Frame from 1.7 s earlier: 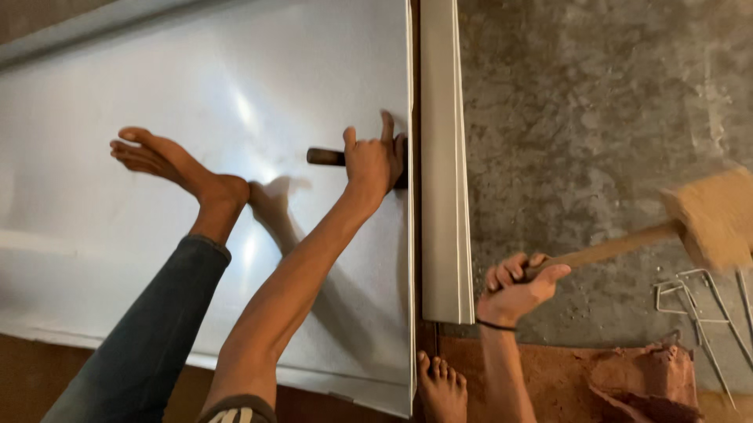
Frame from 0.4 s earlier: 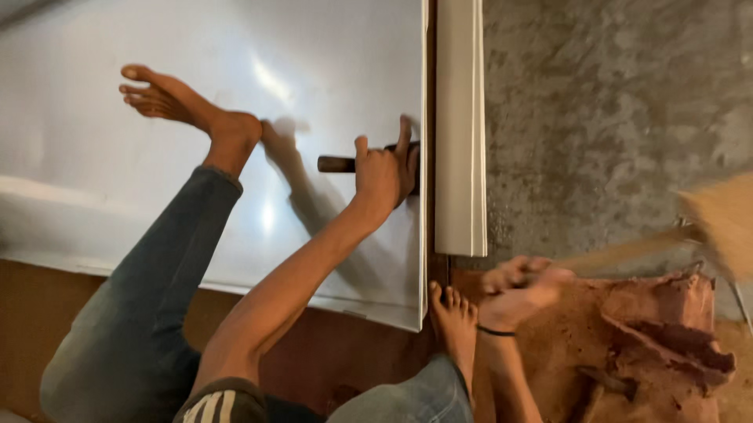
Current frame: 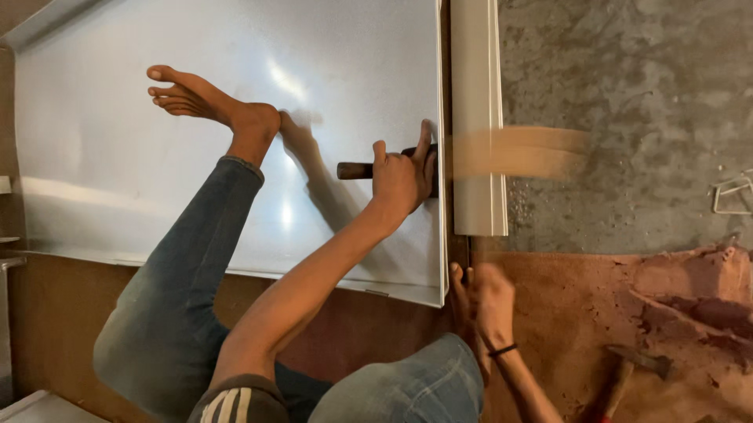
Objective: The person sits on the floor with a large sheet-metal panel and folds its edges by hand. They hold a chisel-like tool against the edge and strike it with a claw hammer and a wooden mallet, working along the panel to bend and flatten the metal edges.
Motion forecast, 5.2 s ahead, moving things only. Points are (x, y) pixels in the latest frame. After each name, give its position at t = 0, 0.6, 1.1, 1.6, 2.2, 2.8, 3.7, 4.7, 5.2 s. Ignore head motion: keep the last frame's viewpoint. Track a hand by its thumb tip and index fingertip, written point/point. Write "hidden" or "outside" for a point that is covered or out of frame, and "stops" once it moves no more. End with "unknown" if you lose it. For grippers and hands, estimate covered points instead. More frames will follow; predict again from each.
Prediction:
wooden mallet: (508, 162) (648, 252) (615, 267) (558, 251) outside outside outside outside outside
dark wide-blade chisel: (391, 170) (392, 208) (396, 243) (393, 268) (380, 284) (382, 252) (256, 159) outside outside
left hand: (424, 158)/(418, 123) (426, 196)/(421, 158) (435, 230)/(427, 191) (426, 262)/(411, 228) (407, 276)/(389, 251) (413, 244)/(398, 222) (331, 134)/(284, 142) outside outside
right hand: (523, 269)/(503, 287) (537, 320)/(518, 330) (540, 357)/(518, 368) (546, 341)/(526, 350) (596, 110)/(615, 80) (591, 115)/(613, 83) (590, 90)/(618, 78) outside/(595, 4) (520, 58)/(494, 92)

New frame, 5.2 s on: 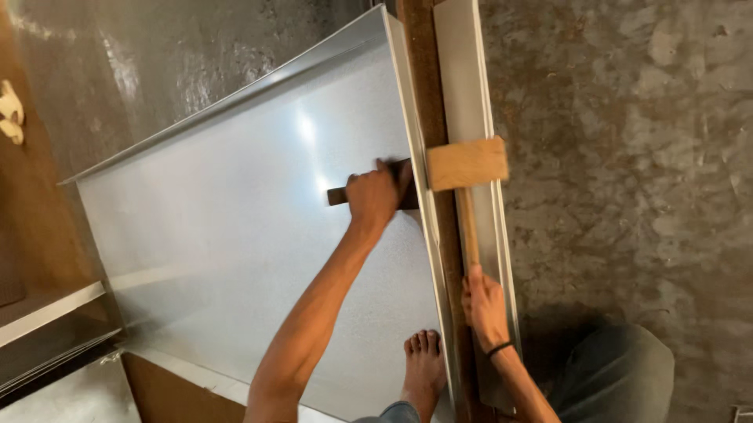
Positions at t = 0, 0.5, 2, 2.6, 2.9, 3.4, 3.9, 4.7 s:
wooden mallet: (466, 180) (716, 267) (477, 153) (607, 220) (694, 278) (619, 246) (486, 205) (687, 197)
dark wide-blade chisel: (375, 189) (381, 230) (356, 147) (371, 202) (377, 221) (379, 237) (337, 168) (360, 140)
left hand: (404, 169)/(380, 184) (410, 204)/(386, 210) (388, 125)/(359, 98) (399, 180)/(378, 151) (405, 198)/(384, 166) (410, 217)/(394, 184) (363, 142)/(334, 121) (385, 109)/(372, 71)
right hand: (528, 267)/(505, 289) (562, 318)/(535, 336) (513, 238)/(494, 258) (522, 288)/(500, 295) (540, 307)/(521, 307) (539, 329)/(520, 339) (473, 295)/(468, 310) (571, 221)/(535, 225)

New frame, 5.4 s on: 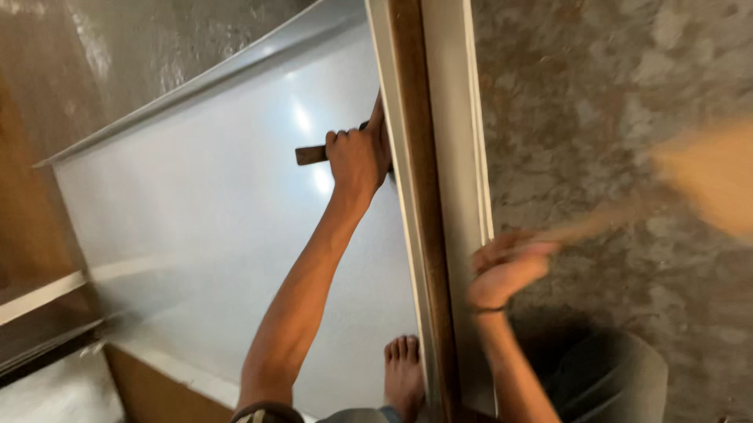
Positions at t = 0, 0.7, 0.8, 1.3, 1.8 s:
wooden mallet: (694, 192) (456, 165) (573, 170) (533, 200) (672, 272)
dark wide-blade chisel: (347, 150) (355, 174) (355, 186) (364, 210) (367, 248)
left hand: (373, 129)/(373, 83) (382, 167)/(389, 123) (389, 168)/(391, 128) (401, 197)/(398, 163) (407, 226)/(401, 194)
right hand: (517, 241)/(493, 251) (527, 259)/(506, 269) (529, 265)/(510, 271) (513, 294)/(498, 309) (538, 337)/(514, 340)

